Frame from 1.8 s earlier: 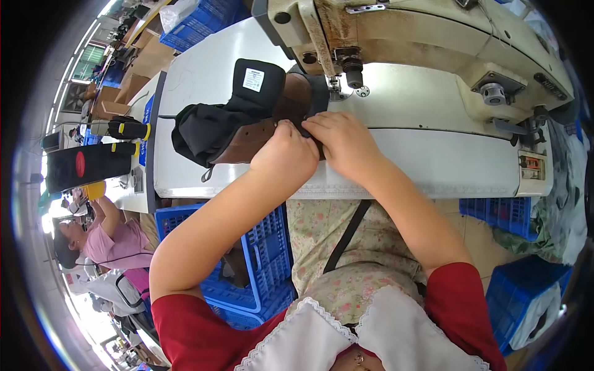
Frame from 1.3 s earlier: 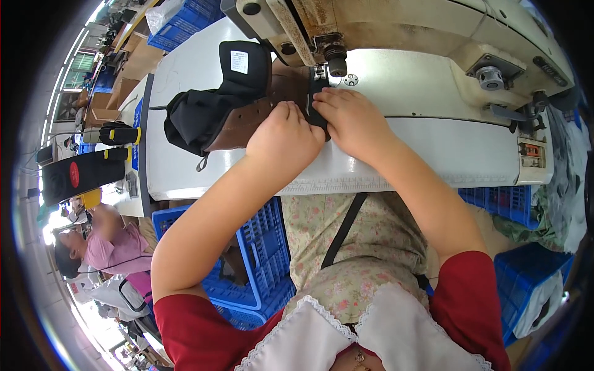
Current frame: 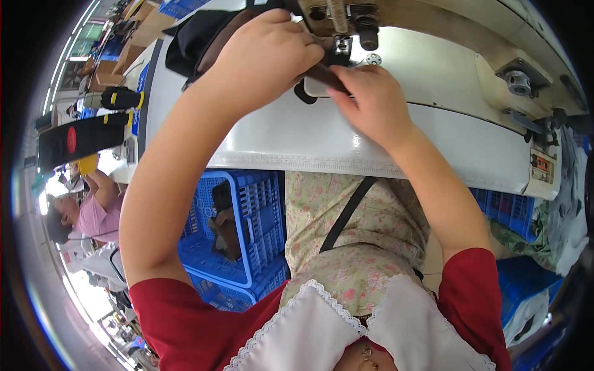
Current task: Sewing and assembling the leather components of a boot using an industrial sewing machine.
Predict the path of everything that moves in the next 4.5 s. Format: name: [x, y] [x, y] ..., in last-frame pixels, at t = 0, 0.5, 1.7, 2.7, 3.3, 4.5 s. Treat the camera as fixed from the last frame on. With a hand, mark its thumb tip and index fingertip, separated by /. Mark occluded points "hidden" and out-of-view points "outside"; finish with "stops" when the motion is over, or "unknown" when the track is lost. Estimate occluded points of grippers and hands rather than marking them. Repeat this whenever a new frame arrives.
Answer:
brown leather boot upper with black lining: [237, 42] [255, 45] [235, 84] [255, 99] [258, 96] [281, 87]
left hand: [294, 66]/[305, 56] [264, 64]/[289, 19] [266, 126]/[284, 90] [284, 139]/[293, 116] [290, 140]/[300, 116] [320, 121]/[330, 102]
right hand: [331, 91]/[333, 74] [329, 84]/[332, 66] [299, 105]/[294, 119] [345, 92]/[325, 73] [335, 99]/[318, 81] [366, 89]/[353, 72]

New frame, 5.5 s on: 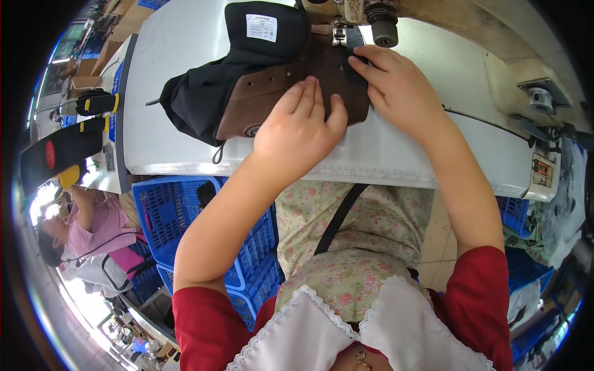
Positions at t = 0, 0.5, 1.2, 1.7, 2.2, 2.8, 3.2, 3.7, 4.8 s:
brown leather boot upper with black lining: [269, 83] [270, 80] [271, 81] [272, 80] [270, 78] [271, 76] [270, 76] [268, 68] [258, 49]
left hand: [321, 118]/[331, 98] [327, 119]/[329, 103] [331, 122]/[334, 102] [327, 122]/[337, 100] [326, 124]/[338, 100] [325, 123]/[339, 95] [325, 125]/[341, 96] [325, 115]/[342, 90] [318, 97]/[338, 77]
right hand: [373, 83]/[356, 61] [373, 82]/[357, 60] [377, 79]/[358, 58] [380, 79]/[360, 62] [383, 78]/[360, 64] [385, 77]/[359, 63] [382, 79]/[359, 63] [383, 76]/[361, 59] [389, 63]/[359, 55]

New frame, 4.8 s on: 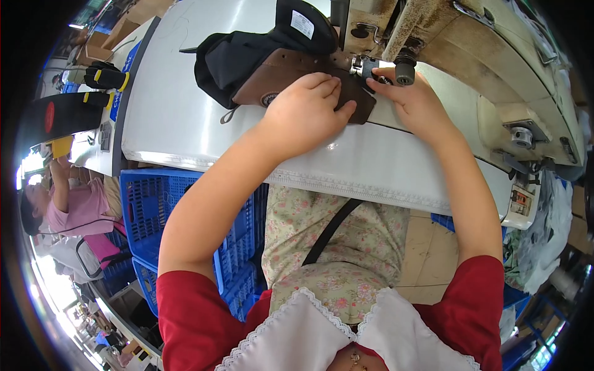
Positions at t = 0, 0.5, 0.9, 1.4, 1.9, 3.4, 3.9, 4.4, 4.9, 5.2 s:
brown leather boot upper with black lining: [283, 60] [286, 54] [287, 43] [288, 36] [290, 47] [298, 40] [308, 33] [310, 28] stops
left hand: [330, 116]/[351, 101] [328, 107]/[351, 94] [318, 97]/[347, 89] [312, 89]/[344, 84] [356, 100]/[353, 83] [349, 95]/[351, 79] [339, 90]/[351, 76] [336, 86]/[349, 72] stops
right hand: [394, 95]/[370, 84] [394, 92]/[367, 79] [391, 91]/[369, 77] [385, 90]/[369, 75] [394, 86]/[369, 76] [395, 89]/[370, 76] [392, 88]/[369, 74] stops

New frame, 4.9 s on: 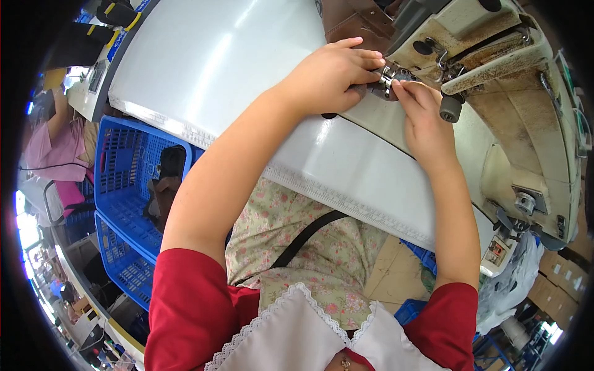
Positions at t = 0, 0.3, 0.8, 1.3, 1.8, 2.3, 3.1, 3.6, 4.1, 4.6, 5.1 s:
brown leather boot upper with black lining: [355, 20] [356, 18] [353, 16] [353, 11] [352, 11] outside [331, 5] [357, 68] [281, 33] [281, 27] [272, 26]
orange-handled thread snips: [496, 251] [496, 251] [496, 251] [496, 251] [496, 251] [496, 251] [496, 251] [493, 250] [477, 252] [383, 71] [401, 111]
dark gray sewing machine handwheel: hidden hidden [553, 243] [553, 243] [553, 243] [553, 243] [552, 228] [559, 232] [559, 232] hidden hidden
left hand: [357, 87]/[378, 78] [356, 86]/[378, 78] [352, 87]/[373, 76] [354, 86]/[376, 77] [355, 87]/[376, 78] [346, 72]/[376, 70] [332, 61]/[367, 60] [332, 53]/[378, 58] [321, 80]/[343, 57] [353, 103]/[363, 85] [317, 83]/[326, 59]
right hand: [411, 108]/[396, 86] [409, 107]/[396, 85] [411, 113]/[395, 85] [411, 115]/[395, 85] [411, 114]/[394, 86] [430, 172]/[427, 149] [568, 227]/[560, 223] [489, 253]/[491, 246] [491, 240]/[486, 234] [364, 52]/[461, 47] [401, 127]/[413, 103]

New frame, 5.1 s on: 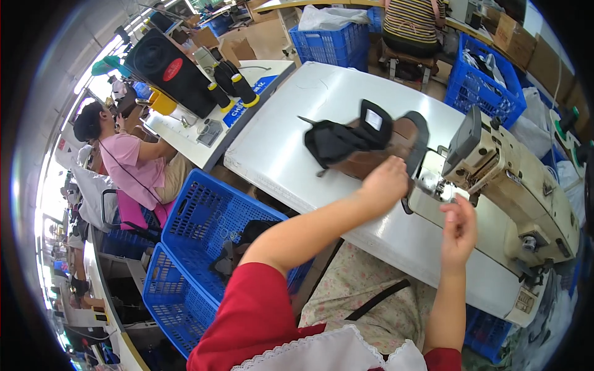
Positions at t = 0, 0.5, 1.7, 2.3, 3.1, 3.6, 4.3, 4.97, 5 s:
brown leather boot upper with black lining: [369, 144] [346, 146] [324, 163] [278, 182] [288, 189] [297, 191] [324, 197] stops
orange-handled thread snips: [449, 202] [407, 193] [421, 210] [393, 217] [332, 207] [332, 203] [381, 218] [370, 213] [369, 212]
left hand: [397, 189]/[402, 172] [361, 189]/[374, 173] [337, 209]/[353, 189] [292, 236]/[292, 218] [301, 242]/[309, 227] [305, 243]/[317, 227] [335, 244]/[349, 231] stops
right hand: [449, 212]/[455, 198] [409, 203]/[409, 183] [422, 214]/[425, 191] [390, 223]/[393, 196] [344, 221]/[337, 190] [346, 214]/[337, 191] [393, 229]/[392, 210] [382, 222]/[381, 209] [381, 221]/[381, 209]

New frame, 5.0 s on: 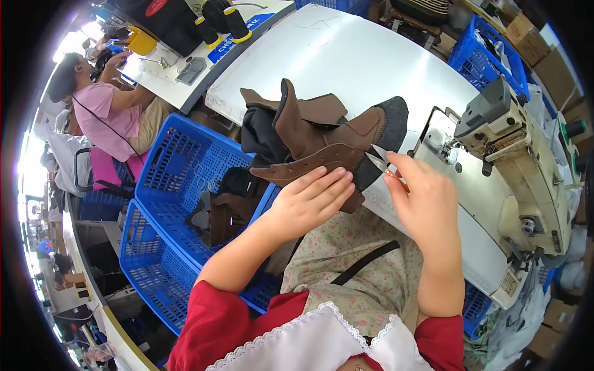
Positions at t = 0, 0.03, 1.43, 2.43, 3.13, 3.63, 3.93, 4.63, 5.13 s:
brown leather boot upper with black lining: [323, 144] [323, 144] [268, 124] [230, 164] [271, 176] [272, 197] [195, 190] hidden hidden
orange-handled thread snips: [384, 163] [383, 162] [355, 112] [403, 166] [415, 172] [417, 178] [418, 157] [423, 102] [420, 103]
brown leather boot upper with black lining: hidden hidden hidden hidden hidden hidden hidden [255, 328] [239, 353]
left hand: [330, 202]/[348, 185] [330, 202]/[348, 185] [269, 197]/[273, 178] [179, 217]/[162, 179] [226, 229]/[213, 175] [216, 237]/[204, 187] [195, 223]/[182, 199] [270, 329]/[259, 330] [227, 365]/[229, 366]
right hand: [391, 177]/[392, 162] [390, 176]/[391, 161] [372, 134]/[366, 123] [392, 173]/[408, 139] [406, 189]/[416, 158] [408, 198]/[418, 162] [415, 172]/[420, 145] [417, 112]/[419, 101] [413, 113]/[415, 103]

